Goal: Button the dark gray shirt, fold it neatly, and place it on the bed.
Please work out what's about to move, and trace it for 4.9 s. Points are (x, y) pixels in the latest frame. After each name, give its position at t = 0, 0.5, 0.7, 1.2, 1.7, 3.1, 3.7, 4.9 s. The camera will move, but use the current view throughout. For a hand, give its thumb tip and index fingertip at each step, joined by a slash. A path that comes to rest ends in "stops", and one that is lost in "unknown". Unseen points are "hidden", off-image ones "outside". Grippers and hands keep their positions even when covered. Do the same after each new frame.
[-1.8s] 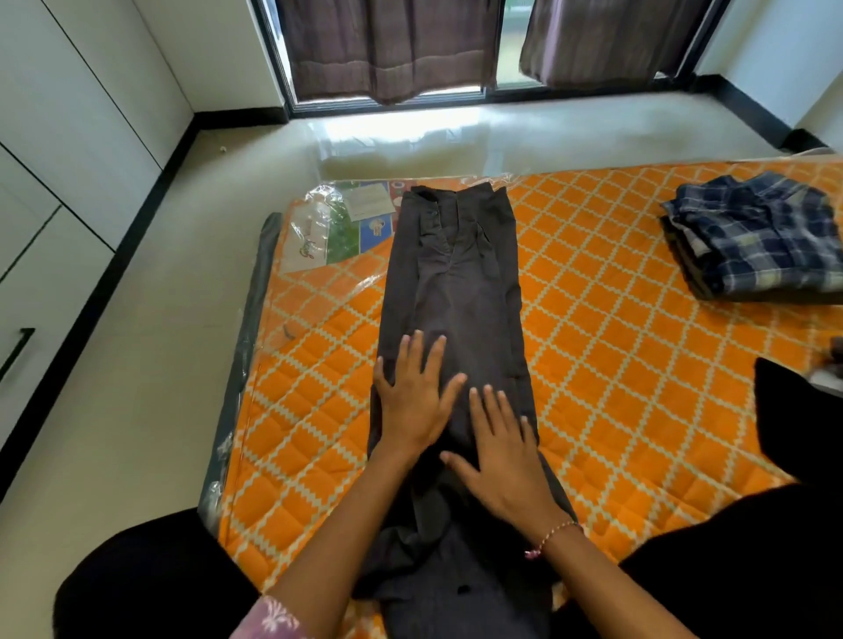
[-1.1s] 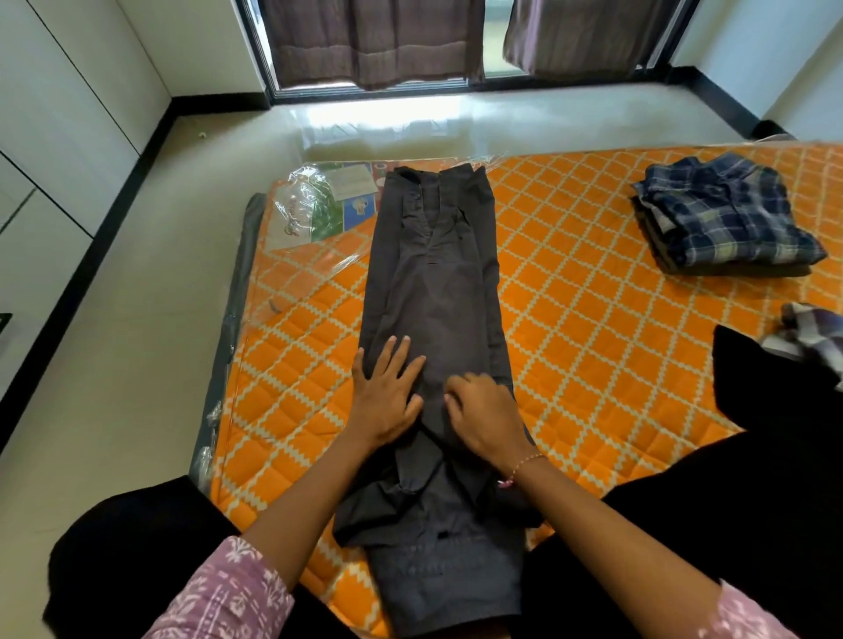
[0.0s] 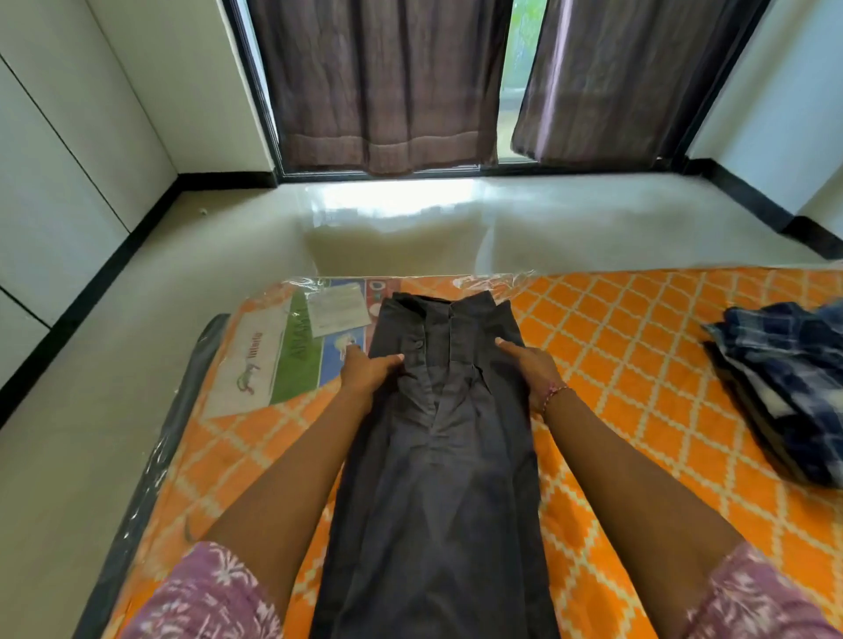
dark gray shirt: (441, 507) (438, 548) outside outside outside (441, 587) (440, 603) outside
left hand: (398, 355)/(362, 350) (391, 393)/(386, 364) (375, 540)/(384, 490) (324, 623)/(371, 598) outside/(414, 599) (353, 508)/(365, 509) (350, 613)/(353, 588) (354, 593)/(357, 625)
right hand: (493, 341)/(502, 352) (494, 386)/(504, 363) (518, 554)/(510, 496) (581, 637)/(535, 621) outside/(453, 583) (522, 512)/(507, 510) (557, 622)/(548, 632) outside

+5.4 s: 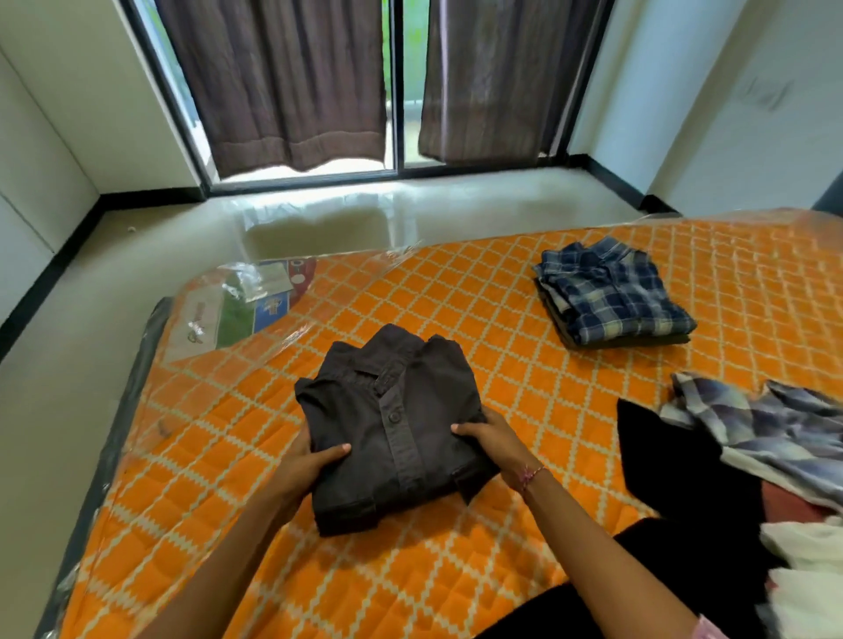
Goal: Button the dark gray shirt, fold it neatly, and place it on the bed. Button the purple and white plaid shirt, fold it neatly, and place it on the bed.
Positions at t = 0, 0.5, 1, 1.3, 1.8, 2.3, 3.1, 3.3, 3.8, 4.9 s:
dark gray shirt: (393, 428) (624, 253) (626, 271) (646, 270) stops
purple and white plaid shirt: (771, 428) (771, 428) (771, 428) (771, 428) outside outside (647, 404) (559, 362) (364, 358) (288, 405)
left hand: (352, 446)/(336, 411) (584, 271)/(564, 248) (588, 288)/(554, 275) (627, 317)/(609, 286) (733, 441)/(704, 395) (682, 352)/(695, 347) (568, 310)/(584, 309) (497, 284)/(517, 288) (287, 225)/(253, 251) (129, 219)/(112, 198)
right hand: (451, 429)/(446, 409) (668, 258)/(669, 245) (666, 278)/(687, 276) (703, 326)/(718, 312) (775, 403)/(766, 398) (751, 429)/(758, 352) (581, 312)/(579, 267) (579, 384)/(596, 295) (367, 278)/(368, 259) (374, 137)/(354, 131)

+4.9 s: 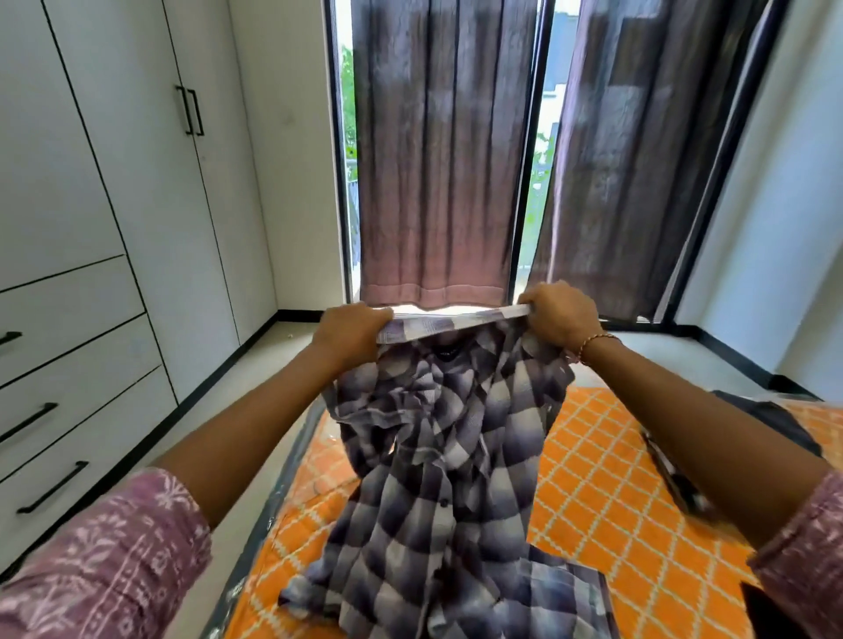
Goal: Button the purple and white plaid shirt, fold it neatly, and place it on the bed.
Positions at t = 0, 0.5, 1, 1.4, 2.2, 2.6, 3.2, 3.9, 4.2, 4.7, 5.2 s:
purple and white plaid shirt: (445, 474) (458, 423) (468, 402) (471, 463) (456, 539) outside outside outside outside stops
left hand: (382, 335)/(375, 322) (372, 246)/(387, 236) (378, 203)/(378, 209) (423, 324)/(426, 326) (447, 517)/(438, 487) (450, 612)/(438, 589) (458, 543)/(457, 551) (455, 516)/(458, 521) (459, 509)/(458, 514) (465, 511)/(465, 519) (466, 517)/(470, 519)
right hand: (532, 307)/(517, 301) (555, 218)/(545, 217) (586, 187)/(587, 187) (526, 316)/(522, 320) (475, 523)/(476, 495) (498, 605)/(494, 577) (474, 537)/(472, 544) (477, 521)/(482, 526) (477, 515)/(476, 521) (479, 516)/(471, 516) (476, 520)/(477, 522)

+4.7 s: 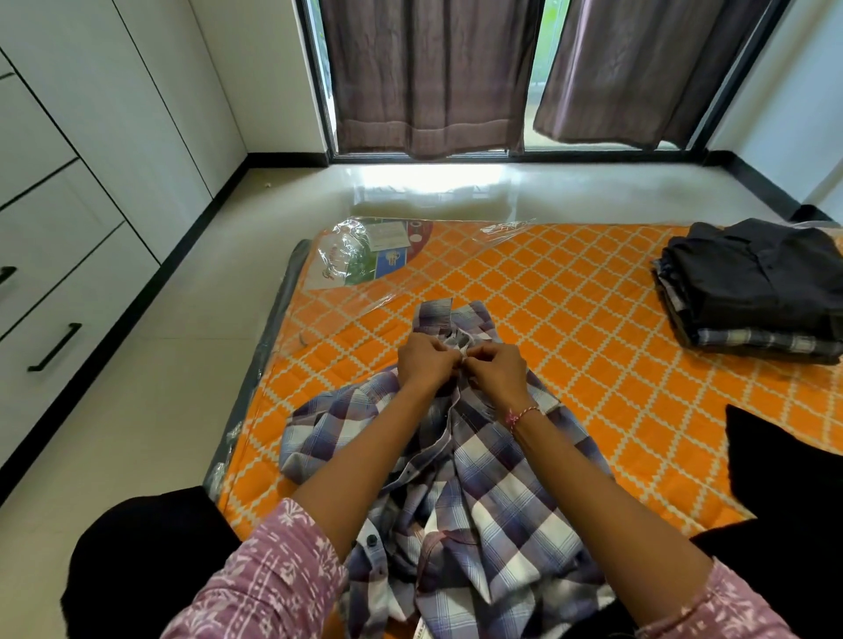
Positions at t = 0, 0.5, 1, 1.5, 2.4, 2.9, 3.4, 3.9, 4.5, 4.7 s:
left hand: (455, 357)/(455, 365) (456, 363)/(461, 365) (454, 362)/(456, 360) (454, 370)/(460, 373) (458, 364)/(464, 374) (467, 365)/(454, 351) (430, 384)/(439, 384) (463, 392)/(464, 395) (440, 379)/(446, 387) (456, 375)/(462, 379)
right hand: (470, 362)/(462, 362) (467, 365)/(468, 367) (463, 362)/(462, 364) (469, 369)/(467, 372) (468, 362)/(472, 370) (483, 326)/(476, 333) (475, 392)/(486, 396) (487, 393)/(486, 400) (494, 389)/(499, 406) (483, 385)/(488, 397)

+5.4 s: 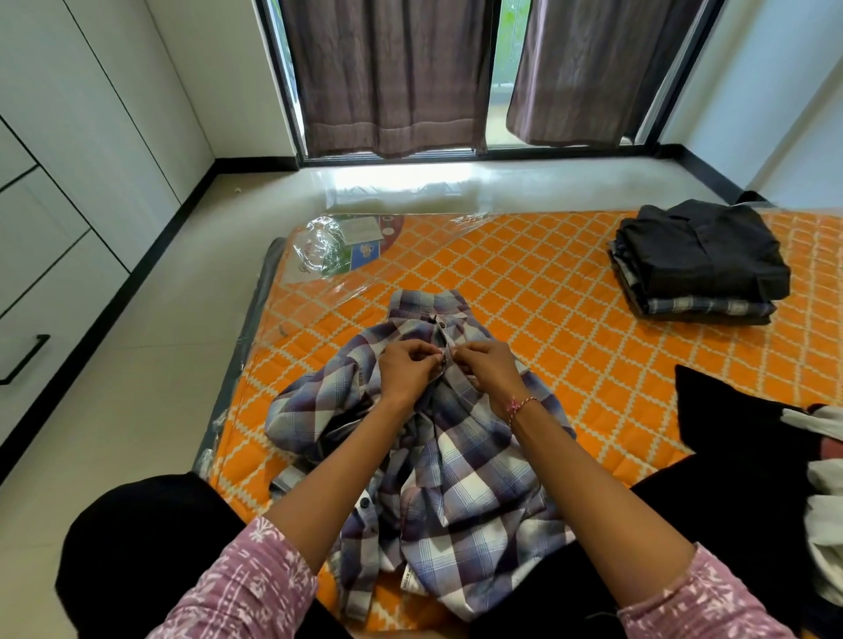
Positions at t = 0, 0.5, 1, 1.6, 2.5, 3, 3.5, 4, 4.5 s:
purple and white plaid shirt: (429, 451) (429, 452) (426, 450) (426, 448) (434, 419) (433, 430) stops
left hand: (436, 357)/(440, 356) (434, 361)/(438, 360) (431, 357)/(438, 353) (430, 352)/(433, 351) (411, 369)/(401, 359) (426, 330)/(425, 324) (419, 332)/(424, 340) (418, 337)/(421, 344) (433, 329)/(438, 331)
right hand: (456, 356)/(449, 367) (444, 358)/(443, 363) (449, 363)/(445, 365) (441, 351)/(444, 360) (455, 265)/(452, 271) (456, 325)/(456, 333) (455, 337)/(458, 350) (452, 351)/(455, 362) (458, 323)/(455, 336)

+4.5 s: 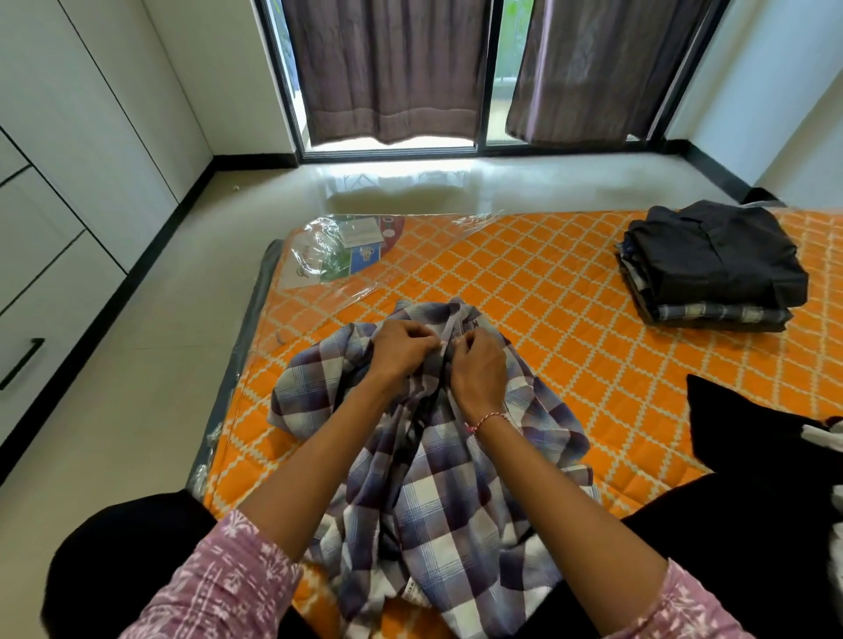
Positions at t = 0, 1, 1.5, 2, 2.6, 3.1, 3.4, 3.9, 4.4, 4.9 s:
left hand: (436, 341)/(440, 344) (442, 353)/(448, 354) (440, 351)/(447, 338) (441, 356)/(446, 342) (438, 357)/(441, 349) (443, 359)/(441, 354) (439, 352)/(437, 344) (457, 367)/(445, 362) (421, 370)/(428, 370) (431, 403)/(432, 403)
right hand: (462, 335)/(458, 349) (462, 348)/(455, 355) (460, 348)/(457, 359) (455, 356)/(450, 354) (449, 359)/(448, 360) (448, 359)/(450, 366) (449, 354)/(450, 361) (465, 310)/(467, 315) (464, 367)/(464, 380) (458, 407)/(458, 397)

